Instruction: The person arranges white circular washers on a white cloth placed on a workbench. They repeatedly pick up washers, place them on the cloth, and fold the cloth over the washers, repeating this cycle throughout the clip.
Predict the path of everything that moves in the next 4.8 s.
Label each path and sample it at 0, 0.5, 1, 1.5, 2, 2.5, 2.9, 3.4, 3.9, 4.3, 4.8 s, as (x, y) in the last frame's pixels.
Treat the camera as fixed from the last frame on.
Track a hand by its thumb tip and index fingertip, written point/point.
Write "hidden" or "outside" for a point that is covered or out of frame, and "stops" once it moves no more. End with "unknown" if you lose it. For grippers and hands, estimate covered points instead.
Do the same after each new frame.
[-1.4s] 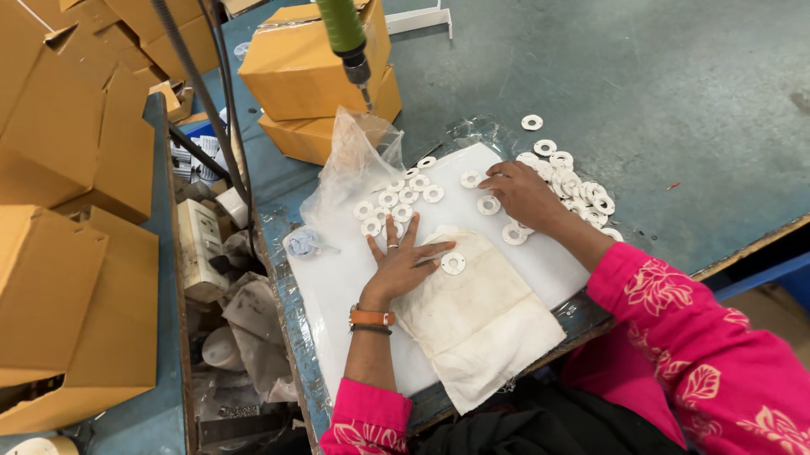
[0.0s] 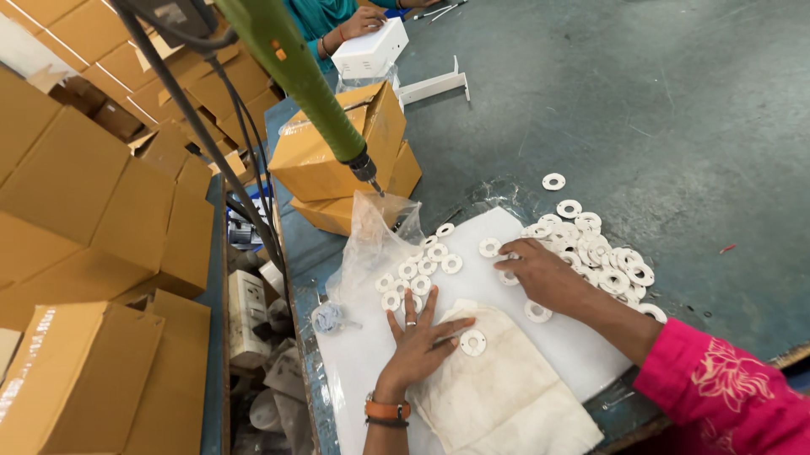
off-white cloth: (500, 385) (500, 385) (500, 385) (500, 385) (500, 385) (500, 385) (500, 385) (500, 385) (513, 396) (498, 393) (496, 386)
white ring washer: hidden hidden hidden (535, 233) (499, 350) (495, 372) (494, 368) (494, 368) hidden hidden hidden
white ring washer: hidden hidden hidden (538, 239) (506, 354) (518, 362) (529, 369) (515, 357) hidden hidden hidden
left hand: (459, 344)/(470, 324) (458, 342)/(470, 324) (458, 340)/(470, 321) (467, 337)/(478, 313) (475, 321)/(484, 299) (475, 320)/(487, 298) (474, 319)/(485, 298) (476, 315)/(487, 296) (438, 316)/(446, 294) outside/(528, 443) outside
right hand: (522, 275)/(496, 267) (511, 262)/(500, 250) (508, 263)/(503, 251) (525, 237)/(523, 226) (502, 356)/(488, 338) (525, 387)/(491, 381) (534, 364)/(521, 348) (526, 329)/(512, 313) (473, 364)/(458, 322) (454, 388)/(428, 351) (457, 401)/(427, 366)

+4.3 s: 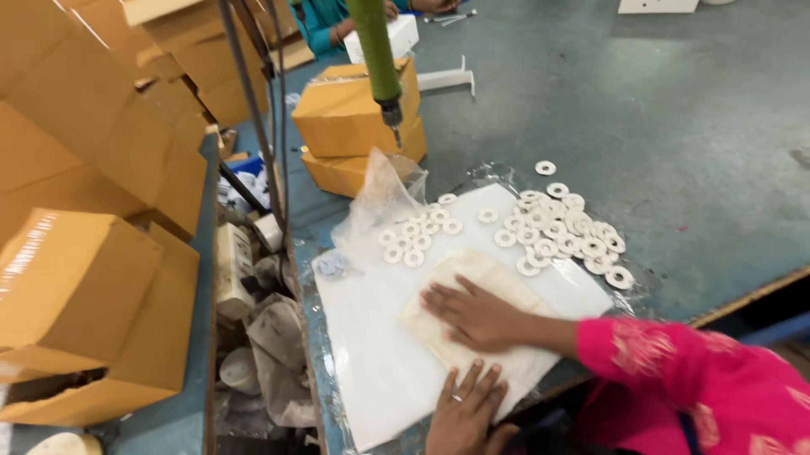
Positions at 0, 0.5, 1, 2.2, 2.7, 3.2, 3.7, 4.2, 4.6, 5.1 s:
off-white cloth: (481, 326) (480, 319) (489, 312) (462, 271) (453, 274) (456, 278) (460, 290) (449, 301) (448, 287) (463, 300)
left hand: (511, 421)/(501, 370) (502, 410)/(492, 380) (493, 385)/(494, 380) (477, 313)/(457, 265) (437, 325)/(406, 296) (442, 335)/(410, 304) (438, 336)/(417, 314) (433, 330)/(406, 304) (438, 336)/(410, 307) (440, 340)/(413, 306)
right hand: (440, 323)/(419, 291) (442, 333)/(417, 302) (447, 316)/(427, 294) (453, 316)/(443, 268) (425, 298)/(409, 269) (428, 302)/(416, 267) (422, 305)/(406, 272) (441, 316)/(426, 302) (419, 288)/(421, 286) (470, 338)/(445, 321)

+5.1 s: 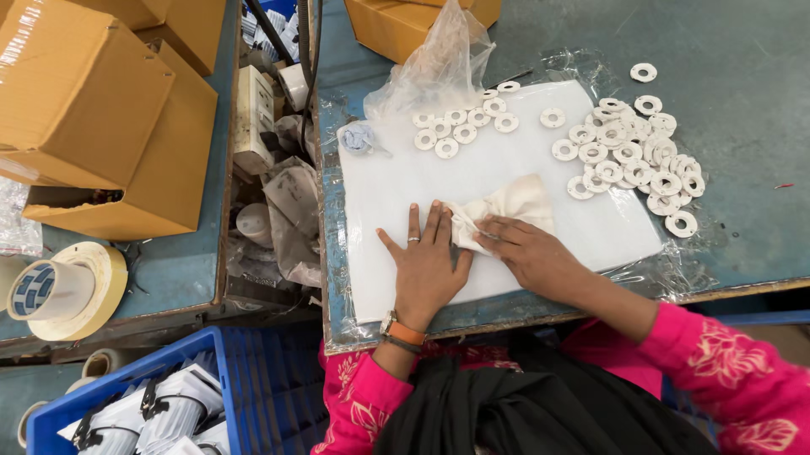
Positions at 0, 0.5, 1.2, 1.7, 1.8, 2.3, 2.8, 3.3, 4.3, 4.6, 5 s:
off-white cloth: (501, 212) (479, 210) (488, 207) (449, 66) (445, 32) (493, 248) (501, 194) (493, 214) (480, 208) (480, 208) (473, 210)
white ring washer: (553, 118) (553, 118) (553, 118) (553, 118) (547, 102) (550, 178) (549, 160) (542, 139) (398, 230) stops
white ring washer: hidden hidden hidden hidden hidden hidden hidden hidden (491, 207) (492, 208) (469, 212)
white ring washer: hidden hidden hidden hidden hidden hidden hidden hidden (522, 204) (514, 214) (504, 228)
white ring washer: hidden hidden hidden hidden hidden hidden hidden hidden (514, 188) (506, 195) (496, 204)
left hand: (465, 250)/(442, 209) (476, 239)/(458, 195) (452, 207)/(447, 198) (428, 19)/(413, 17) (434, 3)/outside (486, 321)/(492, 279) (493, 217)/(483, 166) (491, 244)/(489, 240) (467, 231)/(466, 208) (504, 251)/(503, 222) (513, 267)/(504, 235)
right hand: (499, 254)/(475, 231) (495, 228)/(475, 211) (521, 210)/(519, 204) (571, 103)/(562, 79) (545, 118)/(540, 82) (538, 180)/(541, 159) (546, 171)/(544, 152) (552, 138)/(543, 132) (537, 190)/(516, 164) (521, 193)/(501, 171) (504, 187)/(486, 183)

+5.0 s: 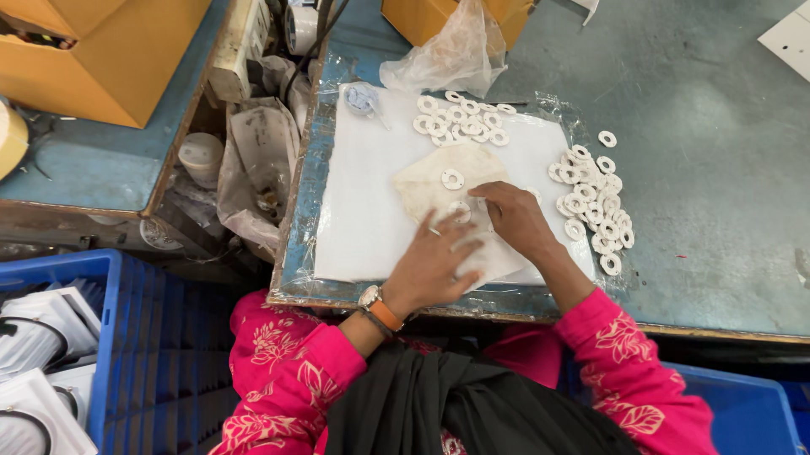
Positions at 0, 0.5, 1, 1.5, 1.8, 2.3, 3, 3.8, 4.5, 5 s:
off-white cloth: (461, 212) (450, 229) (447, 230) (452, 225) (450, 230) (450, 231) (449, 252) (466, 268) (454, 262) (441, 247)
white ring washer: (452, 178) (452, 178) (452, 178) (452, 178) (431, 195) (419, 234) hidden hidden hidden hidden
white ring washer: (458, 212) (432, 219) (432, 219) (432, 219) (432, 219) (432, 219) hidden hidden hidden hidden
white ring washer: (483, 239) (467, 250) (467, 250) (467, 250) (467, 250) (467, 250) hidden hidden hidden hidden
white ring washer: (481, 215) (467, 220) (460, 216) (460, 216) (460, 216) (460, 216) hidden hidden hidden hidden
left hand: (479, 277)/(480, 245) (424, 288)/(428, 272) (438, 288)/(438, 264) (447, 244)/(445, 222) (438, 196)/(438, 190) (430, 237)/(409, 208) (412, 258)/(399, 233) (416, 284)/(400, 260) (448, 308)/(451, 280) (406, 293)/(413, 280)
right hand: (488, 204)/(475, 195) (471, 201)/(458, 189) (474, 189)/(475, 181) (471, 173)/(471, 150) (466, 183)/(464, 165) (463, 205)/(462, 187) (420, 240)/(403, 202) (444, 277)/(414, 247) (418, 262)/(391, 237) (428, 258)/(410, 221)

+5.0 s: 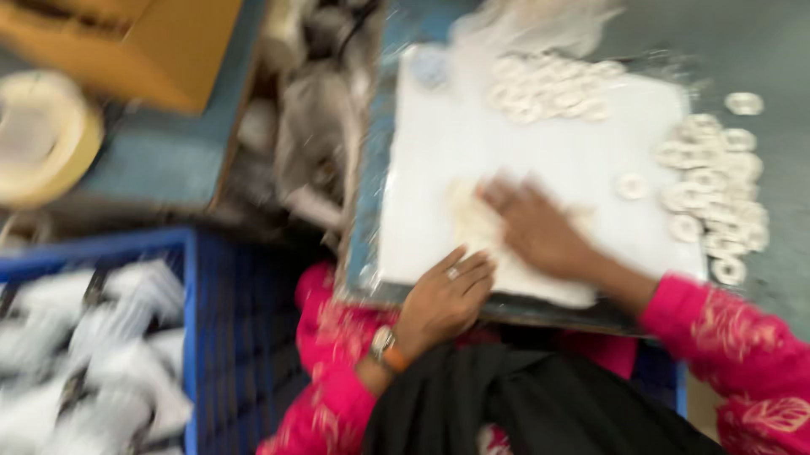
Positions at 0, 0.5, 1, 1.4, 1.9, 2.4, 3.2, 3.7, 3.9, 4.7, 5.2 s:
off-white cloth: (521, 243) (519, 249) (514, 265) (517, 244) (517, 256) (509, 270) (522, 223) (515, 241) (515, 234) stops
left hand: (481, 294)/(490, 280) (496, 298)/(501, 288) (501, 298)/(504, 291) (495, 300)/(499, 295) (497, 303)/(499, 296) (501, 300)/(506, 292) (514, 296)/(515, 293) (510, 305)/(511, 302) (514, 308)/(510, 308) (538, 313)/(541, 273) (537, 317)/(531, 275)
right hand: (505, 252)/(485, 210) (508, 224)/(491, 182) (501, 243)/(483, 210) (509, 228)/(489, 198) (501, 236)/(487, 195) (495, 241)/(476, 204) (595, 125)/(592, 110) (534, 188)/(530, 141) (647, 118)/(653, 78) (650, 183)/(669, 153) (673, 173)/(679, 156)

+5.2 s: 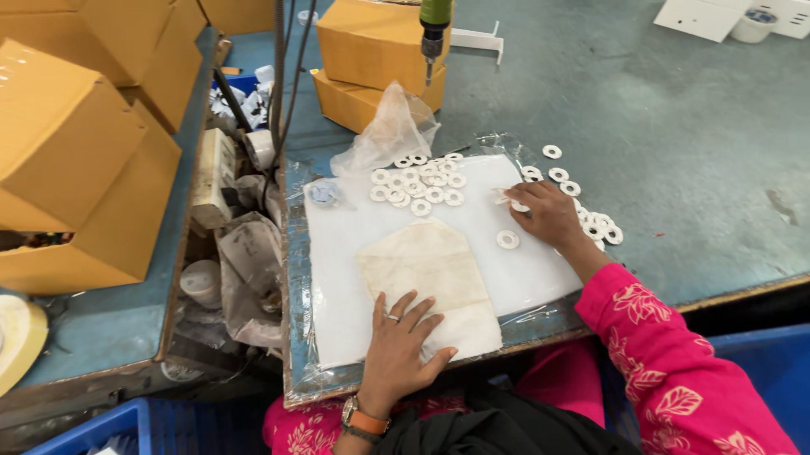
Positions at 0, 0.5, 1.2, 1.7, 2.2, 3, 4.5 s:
bunch of white ring washers: (519, 205) (437, 267) (441, 283) (436, 283) (438, 279) (438, 282) (420, 301)
left hand: (454, 350)/(440, 318) (437, 335)/(428, 308) (427, 307)/(413, 275) (428, 322)/(415, 295) (417, 306)/(397, 284) (389, 255)/(391, 258) (434, 323)/(427, 321)
right hand: (513, 205)/(510, 193) (428, 274)/(419, 260) (442, 239)/(426, 243) (437, 245)/(425, 246) (444, 256)/(427, 241) (439, 251)/(437, 233) (435, 293)/(421, 279)

